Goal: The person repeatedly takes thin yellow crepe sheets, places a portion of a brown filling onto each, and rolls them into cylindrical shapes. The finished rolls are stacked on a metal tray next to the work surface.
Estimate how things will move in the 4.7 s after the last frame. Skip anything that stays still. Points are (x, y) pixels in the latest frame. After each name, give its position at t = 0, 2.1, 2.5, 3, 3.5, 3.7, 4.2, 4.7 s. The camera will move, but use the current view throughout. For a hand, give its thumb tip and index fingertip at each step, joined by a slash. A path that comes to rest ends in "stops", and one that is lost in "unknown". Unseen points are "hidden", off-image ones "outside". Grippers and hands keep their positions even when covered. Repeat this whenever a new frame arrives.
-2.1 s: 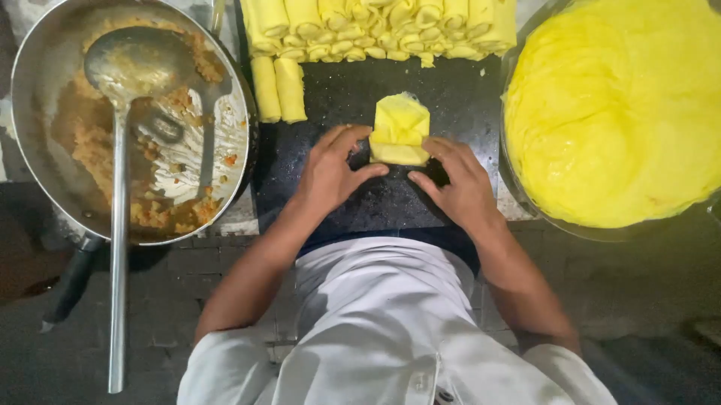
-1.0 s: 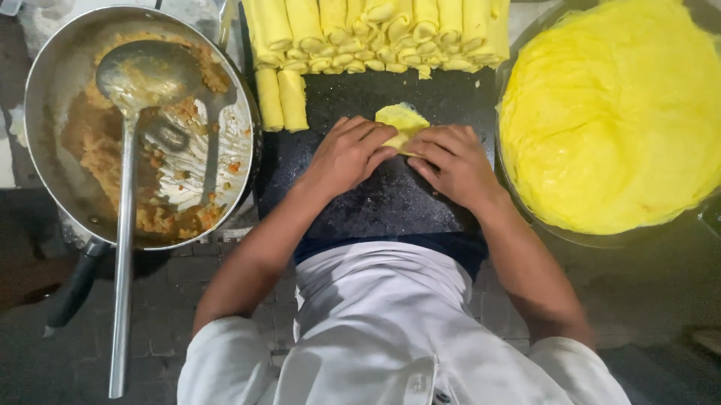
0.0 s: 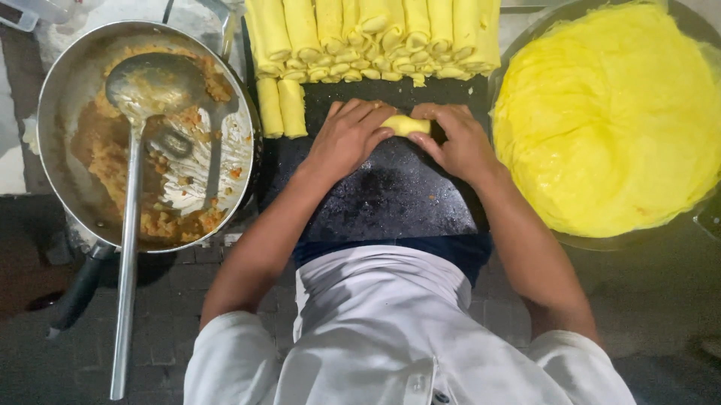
yellow filled crepe roll: (404, 125) (313, 102) (316, 109) stops
left hand: (393, 132)/(394, 115) (463, 384)/(473, 389) (446, 249)/(437, 232) (569, 151)/(561, 136) (546, 151)/(558, 143) (537, 167)/(555, 161) (543, 162)/(541, 164) (573, 169)/(565, 169)
right hand: (409, 135)/(418, 118) (311, 136)/(319, 124) (414, 202)/(415, 179) (604, 179)/(611, 159) (570, 164)/(582, 154) (544, 190)/(560, 180) (557, 187)/(558, 191) (542, 197)/(576, 187)

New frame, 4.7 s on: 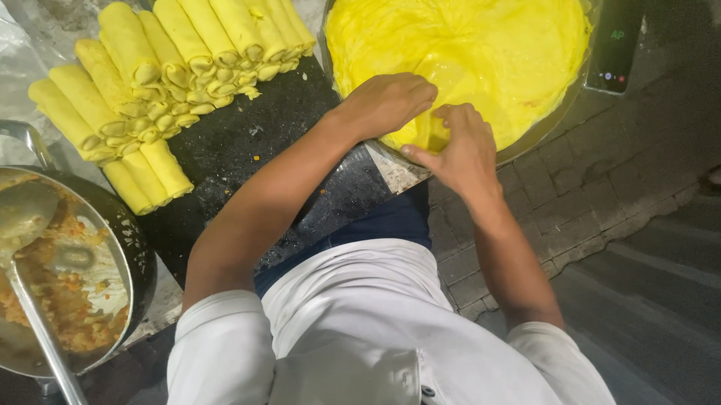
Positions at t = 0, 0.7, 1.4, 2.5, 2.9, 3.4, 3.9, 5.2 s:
thin yellow crepe sheet: (442, 99) (470, 98) (516, 42) (265, 170) (270, 179) (259, 175) (260, 180) (263, 181)
left hand: (423, 106)/(415, 109) (448, 100)/(452, 94) (495, 4)/(502, 0) (228, 227)/(227, 222) (279, 242)/(262, 210) (286, 259)/(265, 220) (289, 254)/(259, 220) (289, 254)/(245, 218)
right hand: (408, 146)/(437, 121) (449, 135)/(470, 110) (570, 23)/(567, 4) (276, 226)/(275, 209) (314, 202)/(309, 188) (309, 214)/(294, 185) (310, 202)/(295, 175) (318, 188)/(306, 172)

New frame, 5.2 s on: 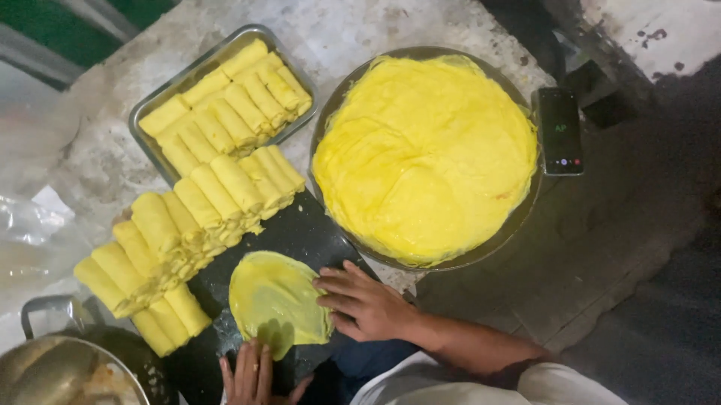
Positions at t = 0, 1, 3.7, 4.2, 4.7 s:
thin yellow crepe sheet: (279, 301) (284, 285) stops
left hand: (311, 373)/(267, 345) outside outside unknown
right hand: (329, 315)/(317, 302) outside/(104, 395) outside outside outside

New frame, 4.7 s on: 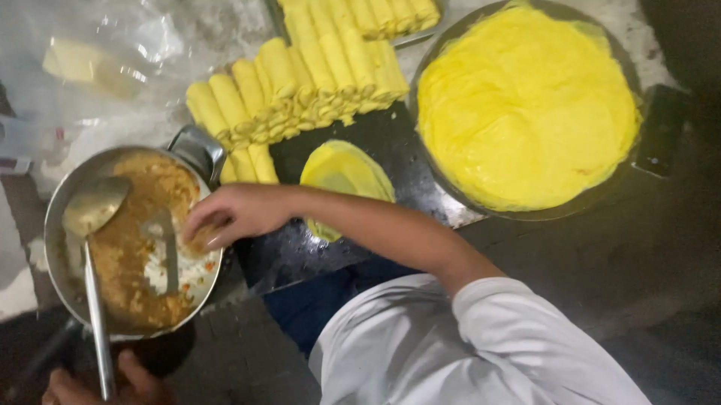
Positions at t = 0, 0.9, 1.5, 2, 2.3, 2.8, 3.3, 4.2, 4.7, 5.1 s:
portion of brown filling: (203, 237) (341, 219) (356, 215) (368, 212) (367, 205) (368, 209) (370, 206) (354, 209) (353, 206) (360, 206)
left hand: (123, 354)/(41, 385) (347, 227)/(344, 218) (368, 217)/(367, 207) (366, 230)/(362, 206) (358, 227)/(357, 208) (363, 224)/(363, 210) (354, 224)/(352, 206) (333, 216)/(336, 219) (330, 215)/(334, 213) (348, 227)/(343, 218)
right hand: (205, 248)/(181, 240) (350, 225)/(341, 220) (373, 216)/(363, 207) (385, 218)/(379, 212) (390, 209)/(379, 200) (387, 207)/(379, 200) (388, 204)/(381, 200) (377, 217)/(378, 209) (380, 207)/(375, 202) (386, 211)/(376, 200)

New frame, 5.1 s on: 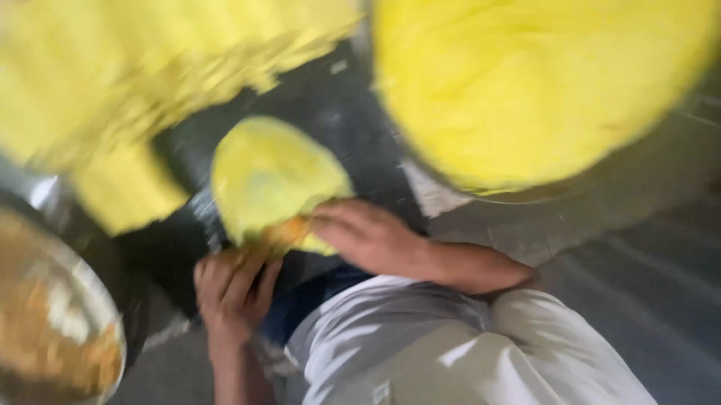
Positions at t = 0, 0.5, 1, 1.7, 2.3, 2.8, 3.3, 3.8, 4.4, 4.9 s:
thin yellow crepe sheet: (279, 186) (277, 190) (282, 189) (262, 186) (268, 182) (272, 177) (275, 174) stops
portion of brown filling: (287, 232) (297, 230) (306, 226) (262, 239) (264, 239) (274, 232) hidden hidden hidden hidden
left hand: (277, 260)/(266, 252) (277, 251)/(276, 252) (282, 243)/(279, 248) (254, 256)/(246, 247) (251, 259)/(246, 250) (258, 236)/(254, 228) (263, 229)/(248, 224) (289, 235)/(282, 227) (295, 233)/(287, 219) (297, 230)/(289, 213)
right hand: (325, 235)/(308, 223) (340, 255)/(332, 249) (324, 251)/(320, 254) (299, 263)/(295, 249) (281, 246)/(293, 242) (286, 220)/(291, 214) (280, 251)/(269, 242) (297, 218)/(287, 216) (327, 226)/(307, 208) (325, 221)/(302, 201)

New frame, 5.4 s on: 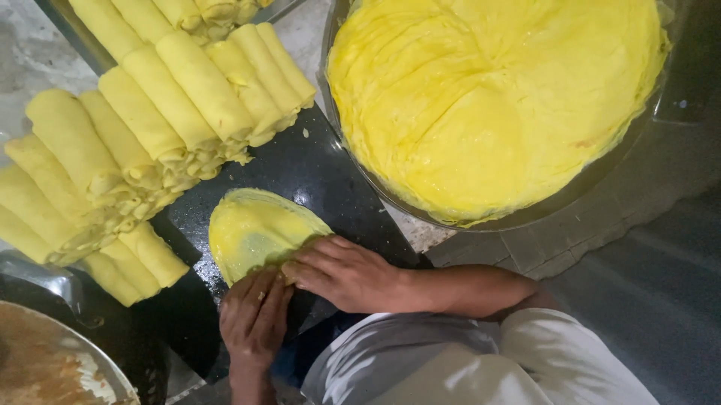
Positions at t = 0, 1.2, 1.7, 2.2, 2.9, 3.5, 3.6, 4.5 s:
thin yellow crepe sheet: (261, 236) (231, 253) (256, 239) (256, 236) (230, 242) (231, 249) (237, 246) (231, 239)
left hand: (291, 288)/(283, 279) (246, 307)/(241, 306) (281, 305)/(276, 300) (279, 304)/(269, 293) (250, 316)/(255, 299) (237, 267)/(214, 249) (241, 270)/(208, 252) (249, 282)/(229, 264)
right hand: (298, 283)/(284, 266) (263, 320)/(257, 305) (278, 301)/(268, 286) (287, 291)/(253, 289) (263, 303)/(224, 283) (256, 261)/(240, 215) (284, 282)/(279, 249) (254, 251)/(254, 243)

